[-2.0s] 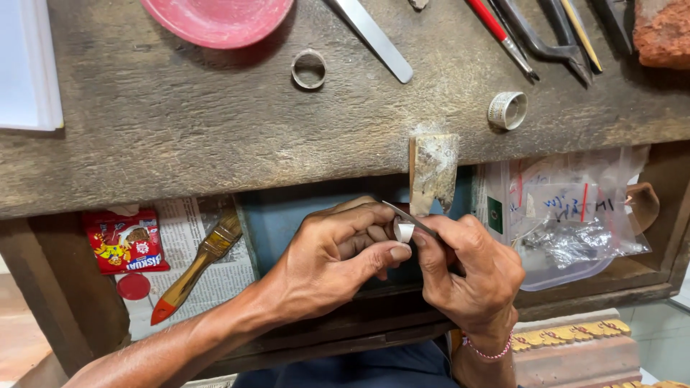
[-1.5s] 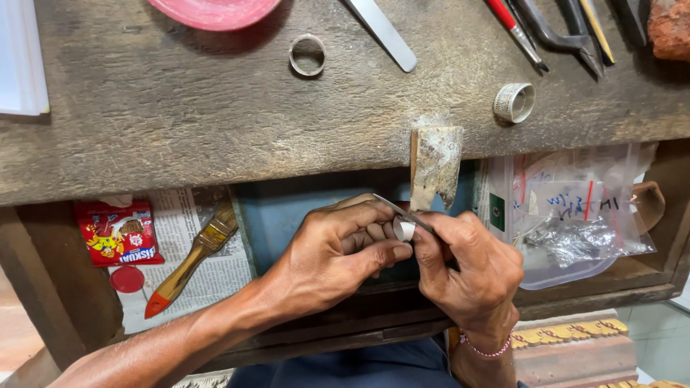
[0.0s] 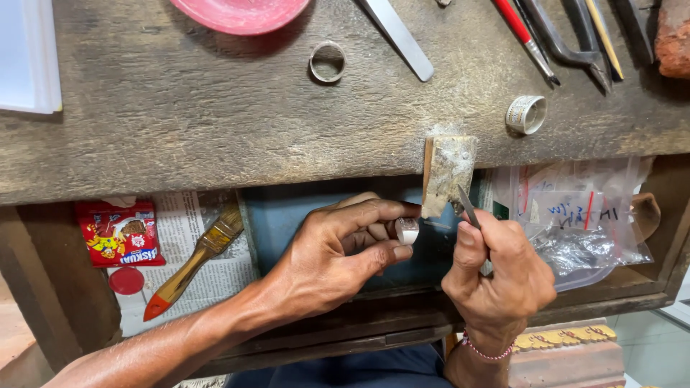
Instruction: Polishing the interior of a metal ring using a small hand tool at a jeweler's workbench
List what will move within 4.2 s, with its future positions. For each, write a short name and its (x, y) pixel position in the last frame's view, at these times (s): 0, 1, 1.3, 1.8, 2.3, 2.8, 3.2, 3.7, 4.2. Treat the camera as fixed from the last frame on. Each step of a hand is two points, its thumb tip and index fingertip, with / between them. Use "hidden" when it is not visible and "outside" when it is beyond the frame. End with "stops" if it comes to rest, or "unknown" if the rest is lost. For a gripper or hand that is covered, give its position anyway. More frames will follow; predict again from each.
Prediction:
small pointed steel hand file: (471, 213) (470, 212) (469, 212) (465, 215) (461, 218) (458, 225) (432, 251) (415, 255) (430, 244)
left hand: (408, 253)/(421, 219) (385, 250)/(420, 219) (394, 245)/(414, 216) (402, 247)/(415, 213) (407, 243)/(413, 214) (406, 251)/(408, 217) (403, 250)/(411, 211) (403, 265)/(421, 222) (407, 264)/(415, 232)
right hand: (472, 225)/(476, 215) (460, 225)/(473, 216) (453, 225)/(474, 214) (451, 224)/(465, 216) (450, 225)/(466, 212) (453, 229)/(462, 216) (438, 251)/(439, 228) (425, 265)/(425, 232) (429, 252)/(437, 231)

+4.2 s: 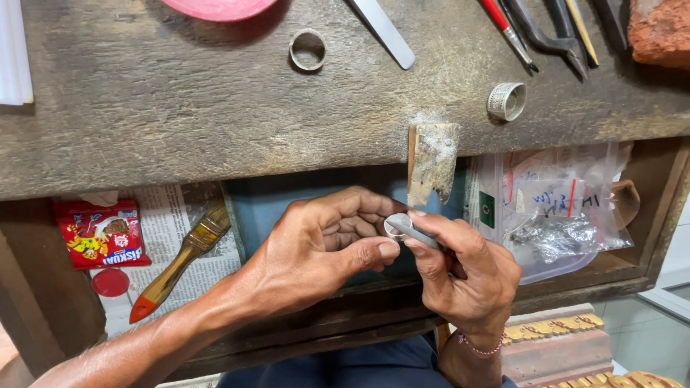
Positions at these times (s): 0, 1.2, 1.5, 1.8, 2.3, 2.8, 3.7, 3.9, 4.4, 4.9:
wide silver signet ring: (396, 226) (452, 123) (446, 123) (443, 121) (442, 120) (439, 121) (441, 118) (439, 121) (432, 124) (428, 122)
small pointed steel hand file: (417, 233) (507, 178) (480, 159) (458, 159) (455, 167) (455, 159) (464, 162) (458, 154) (465, 151) (465, 156)
left hand: (394, 252)/(401, 221) (439, 153)/(462, 106) (433, 150)/(457, 105) (440, 146)/(457, 100) (439, 139)/(453, 104) (437, 143)/(449, 113) (442, 141)/(448, 116) (438, 141)/(444, 116) (431, 147)/(433, 119) (429, 145)/(430, 117)
right hand: (416, 241)/(423, 220) (523, 211)/(534, 188) (506, 197)/(510, 177) (492, 195)/(486, 177) (492, 207)/(486, 190) (503, 198)/(487, 181) (534, 195)/(495, 183) (529, 192)/(490, 178) (528, 184)/(491, 173) (534, 185)/(494, 178)

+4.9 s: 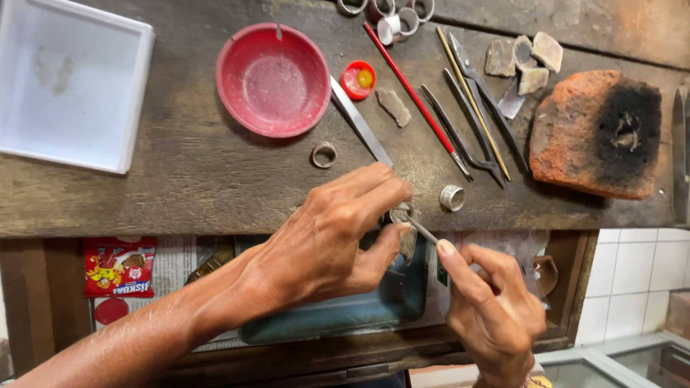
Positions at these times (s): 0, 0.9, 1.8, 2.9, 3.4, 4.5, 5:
right hand: (469, 256)/(442, 250) (459, 258)/(437, 241) (469, 256)/(441, 243) (469, 245)/(444, 234) (470, 242)/(442, 230) (464, 251)/(440, 238) (465, 252)/(439, 239)

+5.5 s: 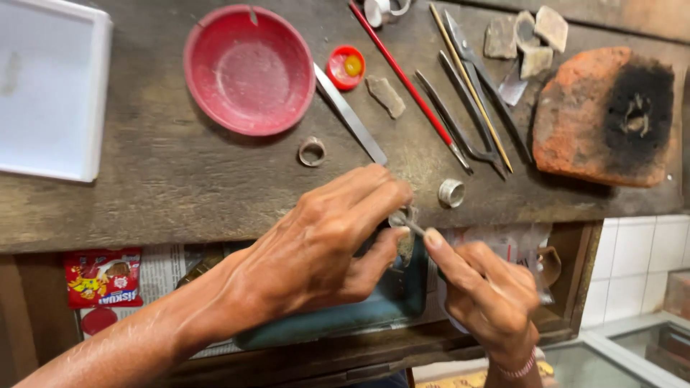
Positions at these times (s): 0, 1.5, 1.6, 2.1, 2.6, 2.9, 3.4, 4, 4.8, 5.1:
right hand: (461, 251)/(433, 237) (477, 237)/(432, 226) (467, 243)/(434, 229) (458, 245)/(433, 230) (455, 242)/(430, 225) (453, 244)/(431, 224) (459, 246)/(431, 231) (452, 247)/(428, 230) (457, 254)/(435, 238) (451, 255)/(433, 240)

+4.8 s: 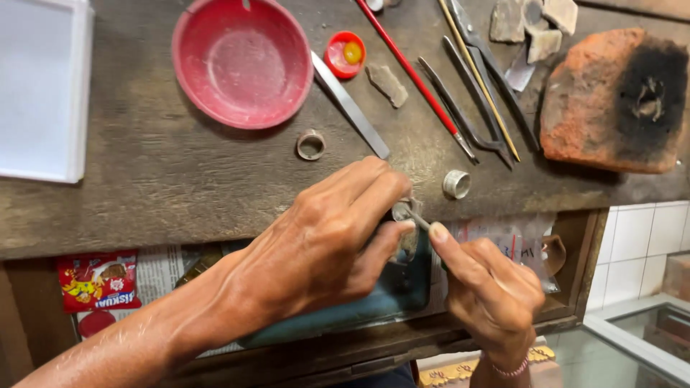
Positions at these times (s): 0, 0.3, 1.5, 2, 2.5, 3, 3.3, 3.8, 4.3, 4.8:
wide silver signet ring: (403, 211) (403, 211) (412, 228) (435, 285) (437, 287) (440, 297) (434, 293) (381, 298) (371, 306) (373, 298)
small pointed steel hand file: (422, 223) (419, 225) (476, 249) (467, 283) (467, 288) (453, 285) (451, 291) (405, 301) (399, 310) (420, 300)
left hand: (405, 223)/(398, 211) (402, 226)/(396, 214) (418, 246)/(414, 216) (438, 319)/(443, 275) (436, 314)/(445, 274) (450, 337)/(449, 288) (439, 320)/(439, 292) (373, 315)/(375, 292) (363, 316)/(379, 297) (372, 320)/(379, 288)
right hand: (460, 250)/(437, 234) (454, 251)/(436, 235) (455, 257)/(463, 234) (448, 278)/(449, 269) (449, 284)/(451, 270) (447, 286)/(443, 269) (444, 293)/(442, 276) (398, 305)/(403, 293) (390, 311)/(393, 304) (416, 308)/(408, 288)

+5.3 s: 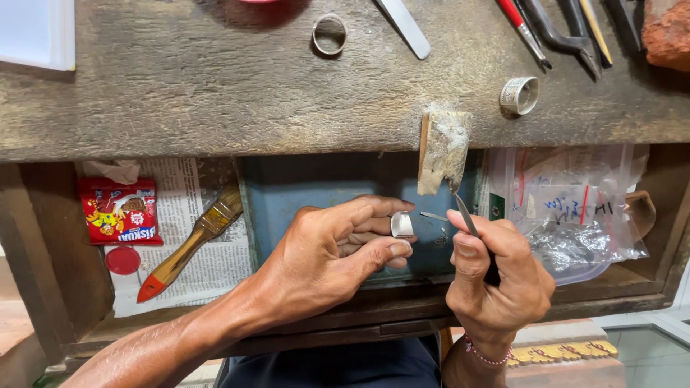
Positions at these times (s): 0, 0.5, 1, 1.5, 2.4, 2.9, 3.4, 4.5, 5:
wide silver signet ring: (402, 224) (400, 228) (398, 227) (399, 226) (398, 223) (398, 224) (397, 226) (393, 241) (408, 232)
small pointed steel hand file: (468, 219) (445, 208) (439, 207) (439, 207) (436, 207) (436, 206) (437, 207) (423, 239) (424, 223)
left hand: (398, 248)/(410, 215) (393, 247)/(413, 215) (401, 252)/(411, 215) (401, 250)/(416, 213) (396, 243)/(406, 201) (394, 242)/(406, 200) (390, 243)/(408, 203) (411, 264)/(395, 243) (413, 256)/(403, 236)
right hand: (467, 233)/(464, 215) (450, 224)/(452, 209) (441, 220)/(446, 205) (441, 219)/(444, 206) (436, 217)/(443, 204) (436, 217)/(443, 204) (435, 218)/(442, 204) (424, 251)/(426, 238) (433, 236)/(433, 224)

